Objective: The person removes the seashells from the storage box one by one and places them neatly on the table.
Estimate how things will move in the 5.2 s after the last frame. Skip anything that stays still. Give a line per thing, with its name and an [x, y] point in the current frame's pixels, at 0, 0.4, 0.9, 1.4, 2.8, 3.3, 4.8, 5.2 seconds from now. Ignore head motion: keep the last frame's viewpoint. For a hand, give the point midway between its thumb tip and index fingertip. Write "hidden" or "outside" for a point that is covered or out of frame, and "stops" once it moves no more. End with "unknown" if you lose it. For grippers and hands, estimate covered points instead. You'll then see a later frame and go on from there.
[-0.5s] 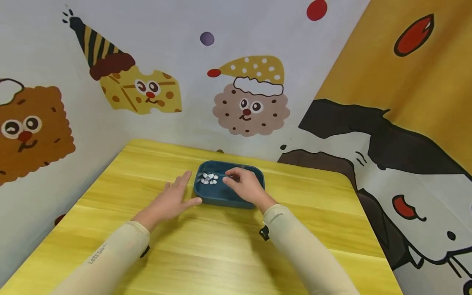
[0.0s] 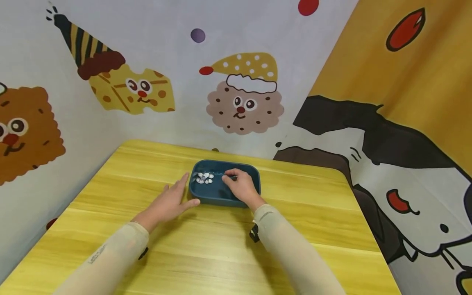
small pale lilac seashell: [210, 181] [210, 181] [209, 181] [209, 182] [219, 186] [236, 175] [270, 189] [270, 191]
left hand: [193, 187] [199, 178] stops
right hand: [224, 175] [213, 180] [206, 182] [207, 186] [218, 187] [236, 176] [270, 191] [270, 192]

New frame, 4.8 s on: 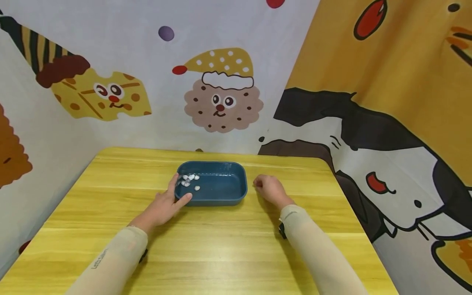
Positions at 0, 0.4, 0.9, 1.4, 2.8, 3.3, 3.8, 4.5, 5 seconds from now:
right hand: [256, 186] [256, 188] [256, 176] [222, 178] [208, 177] [207, 181] [206, 184] [206, 188] [208, 190]

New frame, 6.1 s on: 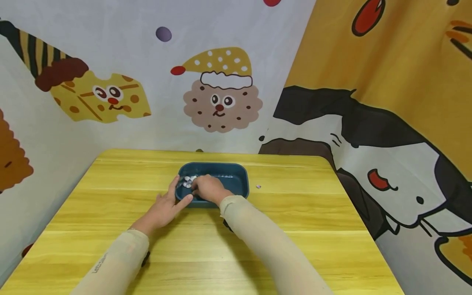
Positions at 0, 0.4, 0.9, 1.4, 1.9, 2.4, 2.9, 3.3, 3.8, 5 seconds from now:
small white seashell: [195, 187] [197, 185] [198, 185] [228, 171] [305, 178] [305, 187] [282, 183] [266, 186] stops
right hand: [192, 191] [195, 189] [197, 188] [229, 172] [305, 178] [306, 188] [284, 184] [266, 184] [264, 184] [188, 191]

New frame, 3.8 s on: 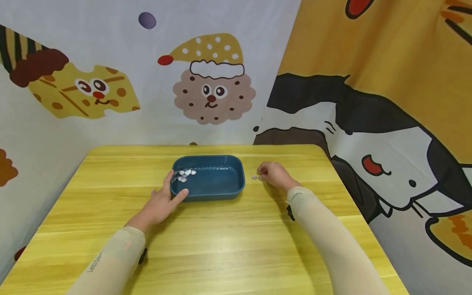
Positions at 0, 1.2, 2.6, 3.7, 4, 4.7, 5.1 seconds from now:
right hand: [260, 175] [183, 186] [197, 181] [237, 154] [249, 166] [247, 174] [245, 175]

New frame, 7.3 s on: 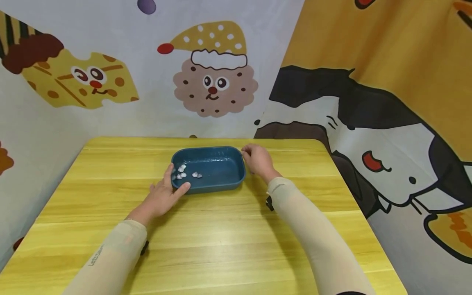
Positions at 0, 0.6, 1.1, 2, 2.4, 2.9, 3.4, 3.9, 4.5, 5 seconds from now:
small purple-gray seashell: [199, 175] [199, 175] [199, 175] [196, 175] [196, 176] [199, 174] [201, 174] [200, 173] [210, 170] [210, 177]
right hand: [243, 152] [219, 155] [205, 166] [191, 178] [193, 177] [199, 171] [200, 171] [199, 173] [208, 169] [208, 177]

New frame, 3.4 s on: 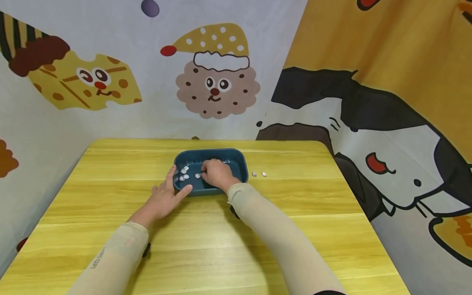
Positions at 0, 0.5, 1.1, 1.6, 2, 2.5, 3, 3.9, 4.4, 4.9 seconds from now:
small purple-gray seashell: [203, 175] [202, 174] [212, 171] [212, 178] [211, 182] [209, 184] stops
small white seashell: [198, 175] [198, 175] [198, 175] [198, 175] [198, 175] [198, 175] [198, 175] [193, 177] [196, 174] [256, 153]
right hand: [202, 172] [201, 174] [210, 171] [210, 178] [209, 181] [209, 184] [213, 141] [192, 186] [196, 181] [255, 156]

